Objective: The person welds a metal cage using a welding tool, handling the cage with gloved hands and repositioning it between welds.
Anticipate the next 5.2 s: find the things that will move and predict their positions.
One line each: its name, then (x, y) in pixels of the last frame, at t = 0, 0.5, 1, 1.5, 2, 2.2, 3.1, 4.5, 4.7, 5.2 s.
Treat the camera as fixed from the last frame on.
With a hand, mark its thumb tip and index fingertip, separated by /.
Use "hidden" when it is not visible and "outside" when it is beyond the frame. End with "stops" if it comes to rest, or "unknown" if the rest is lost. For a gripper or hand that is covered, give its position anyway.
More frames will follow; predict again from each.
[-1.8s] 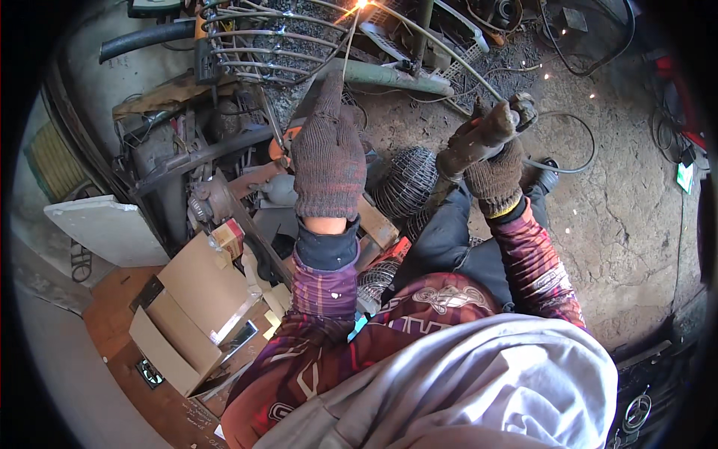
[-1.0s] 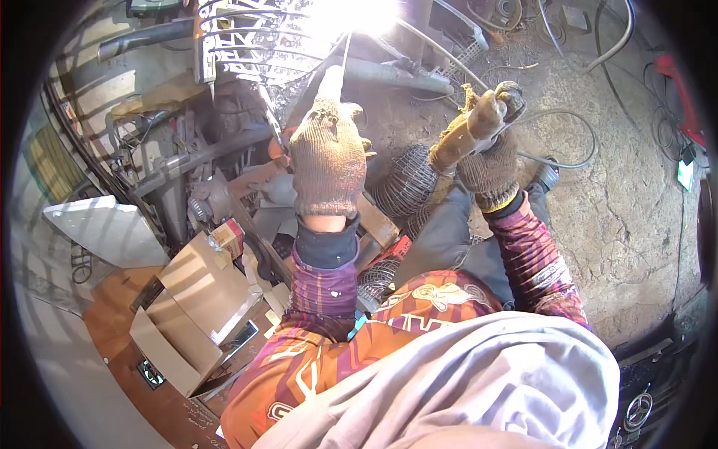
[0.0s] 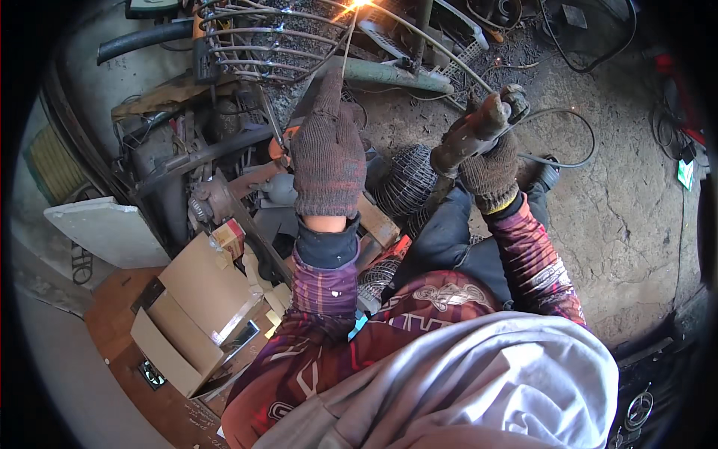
welding electrode holder: (479, 127) (475, 126) (496, 135) (484, 130) (479, 127) (479, 125) (488, 144) (477, 135) stops
right hand: (451, 137)/(467, 106) (440, 140)/(463, 107) (459, 136)/(468, 113) (453, 141)/(470, 116) (451, 139)/(461, 114) (453, 137)/(464, 117) (454, 153)/(472, 133) (447, 153)/(469, 117) stops

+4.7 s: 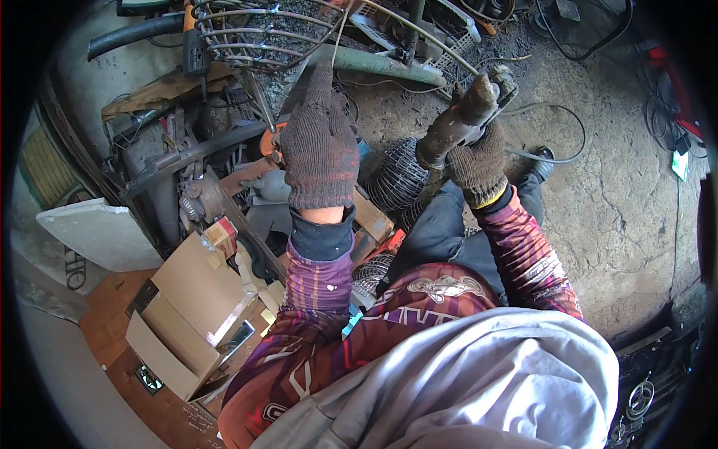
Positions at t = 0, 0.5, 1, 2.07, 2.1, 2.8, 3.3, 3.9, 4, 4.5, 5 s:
welding electrode holder: (466, 116) (465, 115) (478, 108) (470, 124) (470, 124) (465, 116) (481, 108) (492, 106) (490, 105) (486, 121) (479, 110)
left hand: (336, 105)/(323, 70) (334, 106)/(322, 66) (330, 107)/(325, 76) (335, 106)/(333, 82) (334, 106)/(332, 82) (332, 105)/(324, 70) (332, 104)/(333, 89) (337, 107)/(328, 70) (335, 106)/(326, 71) (333, 104)/(328, 71) (332, 108)/(333, 94)
right hand: (437, 134)/(457, 98) (436, 135)/(456, 97) (443, 127)/(454, 105) (440, 138)/(464, 98) (438, 138)/(461, 98) (438, 138)/(460, 96) (442, 130)/(457, 101) (447, 127)/(457, 104) (446, 129)/(455, 106) (456, 128)/(464, 109) (451, 122)/(461, 105)

